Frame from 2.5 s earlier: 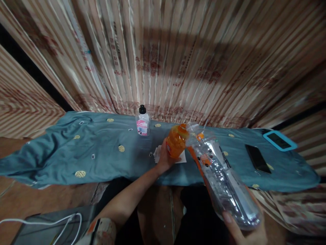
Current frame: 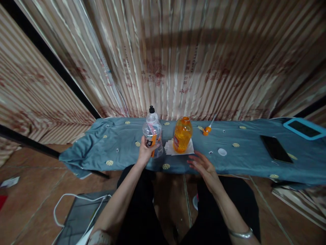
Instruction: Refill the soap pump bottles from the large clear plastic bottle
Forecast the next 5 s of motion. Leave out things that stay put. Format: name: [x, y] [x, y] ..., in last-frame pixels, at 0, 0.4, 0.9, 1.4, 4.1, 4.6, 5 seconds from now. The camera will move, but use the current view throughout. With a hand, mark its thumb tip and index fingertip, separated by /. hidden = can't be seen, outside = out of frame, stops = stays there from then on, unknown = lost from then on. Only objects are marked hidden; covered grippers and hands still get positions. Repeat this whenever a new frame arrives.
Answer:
orange pump head with tube: [207, 130] [207, 130] [207, 130] [207, 130] [200, 103] [190, 114] [191, 113]
right hand: [193, 160]/[193, 152] [197, 147]/[199, 143] [199, 141]/[201, 138] [200, 138]/[202, 132] [192, 104]/[197, 105] [183, 117]/[192, 117] [184, 122]/[188, 120]

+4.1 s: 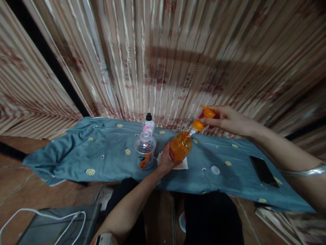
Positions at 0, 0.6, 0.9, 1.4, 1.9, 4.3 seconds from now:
orange pump head with tube: [202, 120] [190, 128] [190, 128] [190, 128] [190, 128] [190, 132]
right hand: [196, 121]/[199, 121] [183, 132]/[191, 132] [185, 138]/[187, 134] [181, 139]/[186, 134] [187, 138]/[182, 135] [184, 141]/[181, 136]

